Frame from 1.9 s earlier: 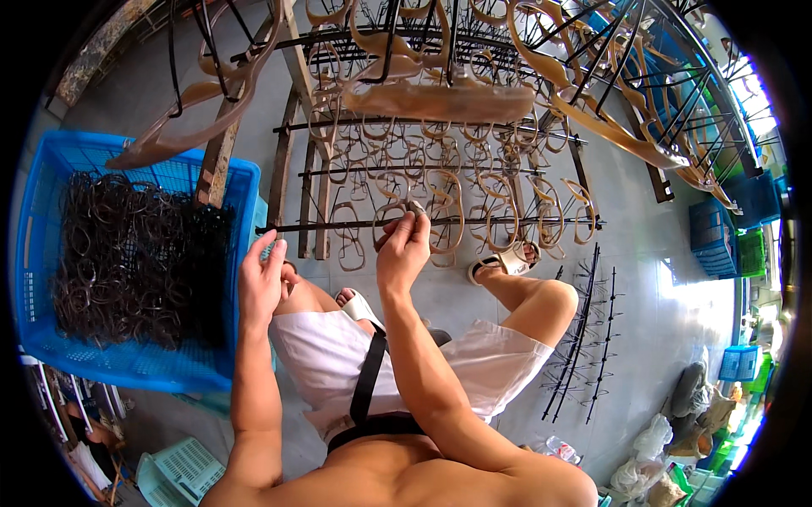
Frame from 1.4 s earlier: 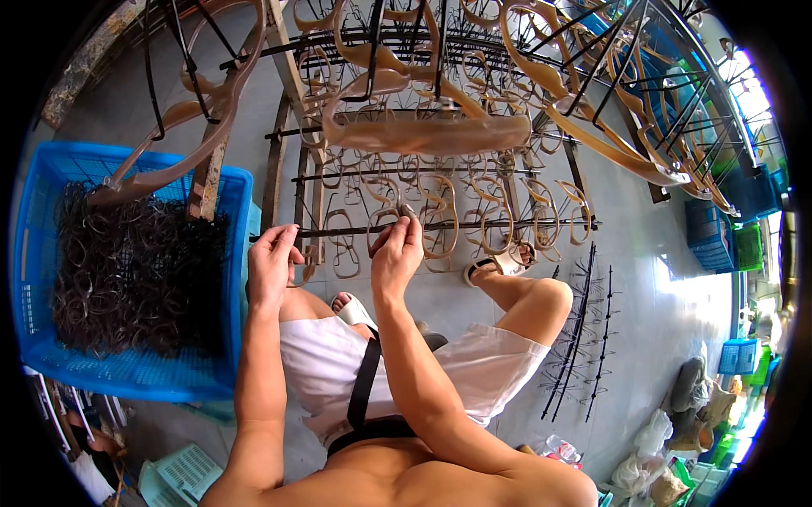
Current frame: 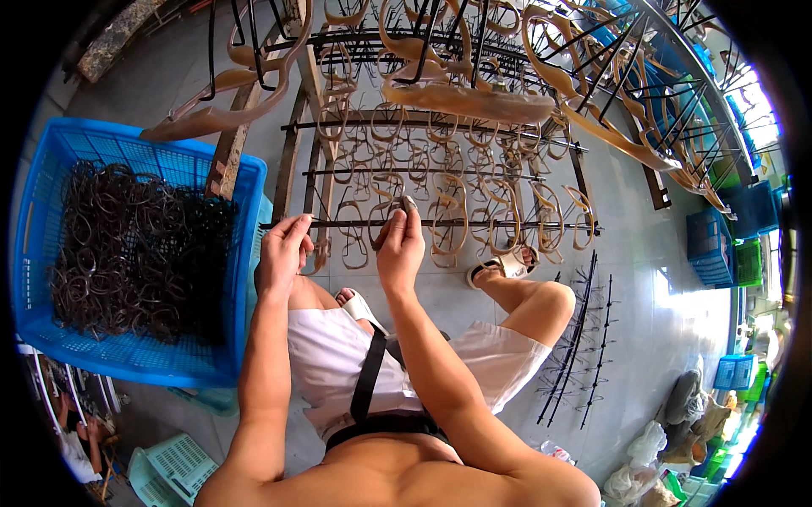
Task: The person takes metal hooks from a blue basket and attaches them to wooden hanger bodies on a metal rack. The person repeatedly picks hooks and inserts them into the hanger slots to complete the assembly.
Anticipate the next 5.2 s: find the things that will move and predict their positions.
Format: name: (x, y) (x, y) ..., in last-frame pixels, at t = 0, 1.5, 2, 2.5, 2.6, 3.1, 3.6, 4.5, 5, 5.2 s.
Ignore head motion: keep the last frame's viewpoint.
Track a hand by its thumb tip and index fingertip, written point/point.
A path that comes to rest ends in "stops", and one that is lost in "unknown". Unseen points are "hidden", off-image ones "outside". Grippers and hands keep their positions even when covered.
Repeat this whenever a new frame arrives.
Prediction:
translucent brown eyeglass frame: (315, 253) (295, 279) (320, 296) (326, 276) (329, 272) (367, 227) (359, 222) (340, 217) (334, 215) (320, 211)
left hand: (307, 218)/(314, 223) (282, 240)/(288, 251) (252, 255)/(261, 261) (291, 204)/(291, 211) (298, 199)/(294, 204) (316, 231)/(321, 228) (326, 231)/(326, 223) (308, 227)/(316, 231) (309, 223)/(313, 230) (300, 224)/(306, 230)
right hand: (399, 213)/(390, 223) (385, 261)/(386, 259) (338, 291)/(363, 251) (332, 284)/(328, 259) (334, 280)/(329, 262) (362, 240)/(356, 246) (360, 229)/(351, 238) (333, 234)/(333, 227) (330, 232)/(340, 209) (321, 232)/(332, 208)

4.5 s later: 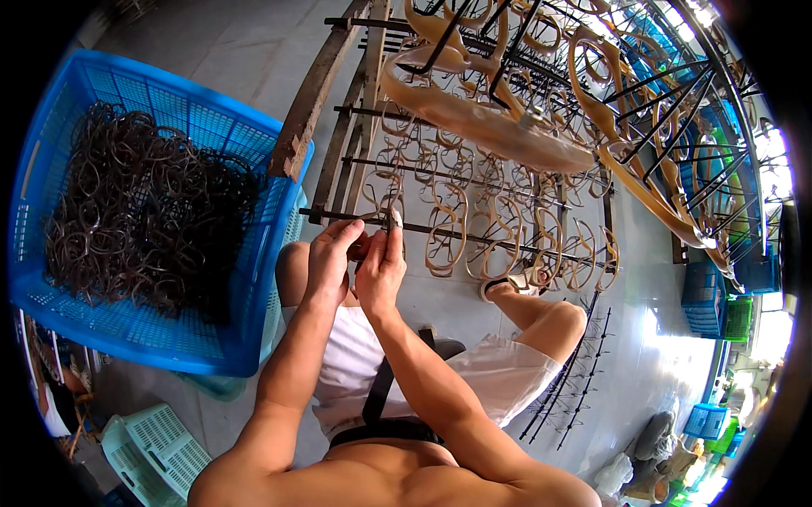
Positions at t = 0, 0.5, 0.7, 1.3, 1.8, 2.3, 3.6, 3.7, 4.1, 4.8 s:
translucent brown eyeglass frame: (379, 213) (373, 210) (359, 203) hidden hidden hidden (392, 243) hidden hidden hidden
black rod with wire prongs: (469, 237) (469, 237) (469, 237) (469, 237) (548, 225) (453, 222) (433, 255) (440, 257) (427, 239) (449, 222)
black rod with wire prongs: hidden hidden hidden (491, 430) (491, 430) (491, 430) (491, 430) (491, 430) (491, 430) (504, 369)
left hand: (356, 221)/(362, 226) (357, 216)/(360, 224) (347, 216)/(351, 223) (357, 162)/(364, 167) (433, 199)/(439, 183) (303, 198)/(311, 182) (305, 195)/(289, 194) (309, 194)/(295, 193) (260, 195)/(249, 202) (262, 169)/(254, 178)
right hand: (380, 233)/(380, 225) (376, 230)/(391, 207) (369, 228)/(383, 205) (366, 244)/(355, 240) (599, 306)/(601, 300) (585, 258)/(591, 247) (551, 279)/(555, 288) (550, 282)/(553, 289) (536, 261)/(538, 256) (437, 426)/(433, 439)

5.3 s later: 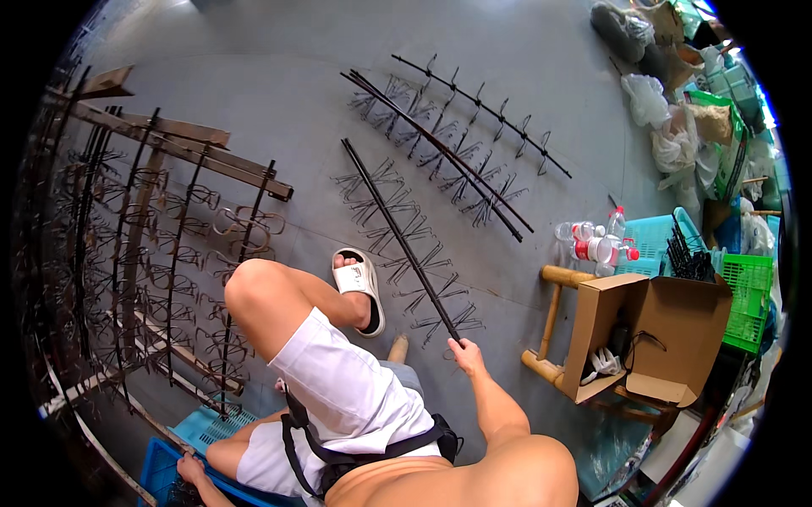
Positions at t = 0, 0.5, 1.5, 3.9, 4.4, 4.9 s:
black rod with wire prongs: (403, 243) (446, 230) (216, 334) (222, 298) stops
translucent brown eyeglass frame: hidden hidden hidden hidden outside (211, 481)
left hand: (183, 452)/(188, 457) (165, 427)/(164, 428) (169, 420)/(173, 411) (214, 468)/(202, 463) outside (222, 484)/(224, 481)
right hand: (449, 338)/(454, 351) (503, 338)/(511, 342) (412, 96)/(418, 50) (222, 441)/(209, 431) (242, 469)/(233, 463) (228, 448)/(230, 449)

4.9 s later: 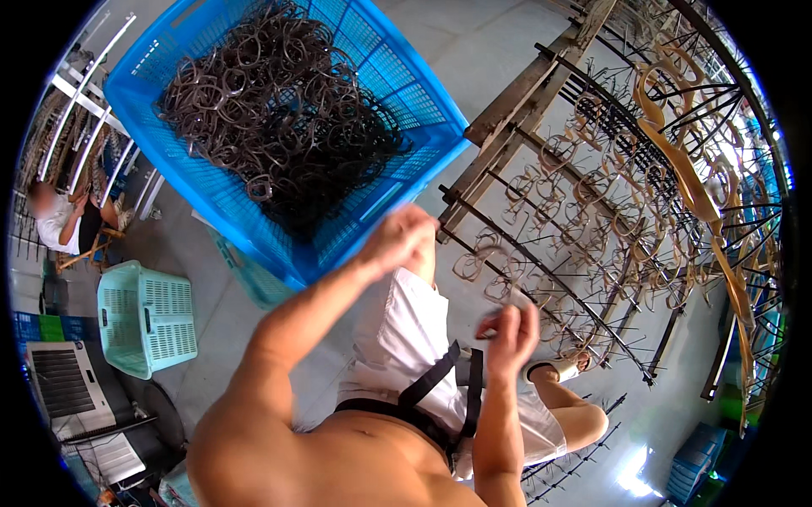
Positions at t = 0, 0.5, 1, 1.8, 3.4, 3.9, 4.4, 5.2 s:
translucent brown eyeglass frame: (504, 279) (654, 390) (650, 366) (653, 359) (662, 358) stops
translucent brown eyeglass frame: hidden hidden hidden (499, 318) (568, 360) (603, 384) (649, 341) (650, 333)
translucent brown eyeglass frame: hidden hidden hidden hidden hidden (599, 315) (573, 347) (560, 349)
translucent brown eyeglass frame: hidden hidden hidden hidden hidden (573, 372) (552, 355) (539, 356)
left hand: (419, 213)/(417, 213) (358, 161)/(349, 156) (312, 127)/(323, 131) (488, 315)/(499, 304) (553, 350)/(567, 341) (572, 358)/(593, 354) (553, 356)/(560, 341) (551, 331)/(547, 328)
right hand: (514, 310)/(507, 307) (656, 407)/(653, 401) (657, 379)/(654, 373) (660, 372)/(657, 367) (664, 378)/(665, 380) (611, 393)/(598, 394) (650, 349)/(644, 343) (648, 342)/(645, 335)

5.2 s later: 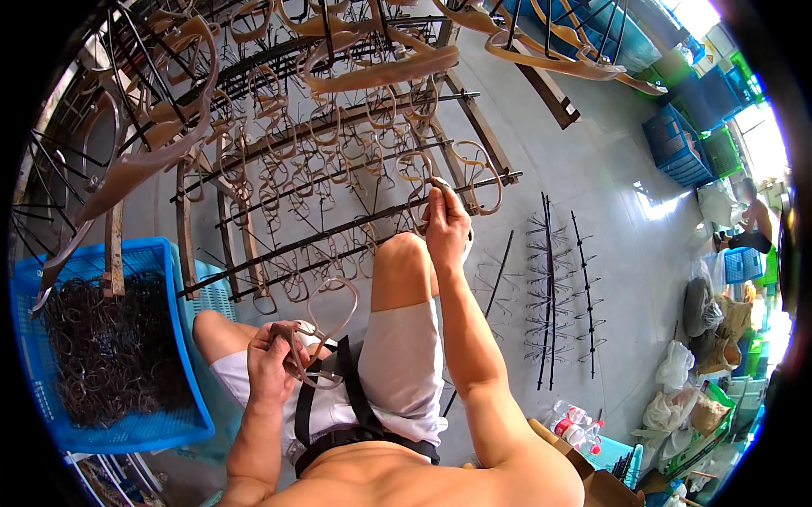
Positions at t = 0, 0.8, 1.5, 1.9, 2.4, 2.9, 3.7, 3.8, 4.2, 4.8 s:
translucent brown eyeglass frame: (325, 323) (330, 362) (408, 204) (386, 206) (368, 210) (380, 209) stops
translucent brown eyeglass frame: (304, 355) (310, 350) (312, 344) (305, 351) (305, 334) (266, 320) (330, 223) (326, 224) (330, 221) (322, 223)
left hand: (280, 335)/(290, 328) (288, 330)/(306, 323) (290, 322)/(312, 325) (297, 336)/(308, 341) (306, 347)/(311, 335) (271, 337)/(266, 321) (188, 363)/(179, 366) (191, 368)/(182, 368) (188, 371)/(182, 365) (172, 379)/(169, 373)
right hand: (437, 192)/(429, 189) (357, 315)/(354, 304) (415, 217)/(405, 224) (406, 213)/(396, 215) (383, 217)/(377, 211) (332, 282)/(346, 253) (356, 227)/(344, 232) (356, 225)/(345, 232) (355, 225)/(343, 234) (333, 229)/(328, 233)

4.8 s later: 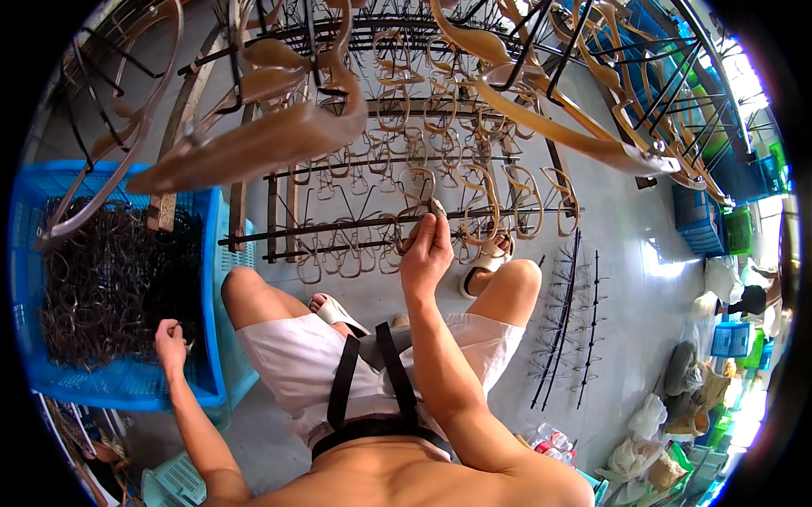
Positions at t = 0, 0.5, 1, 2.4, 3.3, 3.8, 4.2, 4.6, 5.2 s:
translucent brown eyeglass frame: hidden (178, 316) (257, 361) (373, 213) (357, 219) (361, 227) stops
translucent brown eyeglass frame: hidden hidden (260, 373) (271, 332) (278, 334) (288, 340) (288, 287) (324, 234) (314, 228)
translucent brown eyeglass frame: hidden hidden (261, 382) (268, 340) (274, 344) (281, 348) (276, 347) (273, 335) (252, 329)
left hand: (178, 330)/(175, 322) (163, 314)/(158, 300) (206, 339)/(223, 333) (250, 331)/(249, 329) (248, 326)/(250, 321) (236, 324)/(252, 324) (297, 361)/(294, 337) (266, 348)/(257, 325) (236, 328)/(233, 318)
right hand: (428, 216)/(417, 218) (436, 208)/(428, 212) (285, 350)/(284, 344) (393, 222)/(384, 222) (368, 225)/(359, 227) (324, 304)/(330, 268) (306, 321)/(297, 292) (333, 244)/(331, 243) (329, 236)/(324, 232)

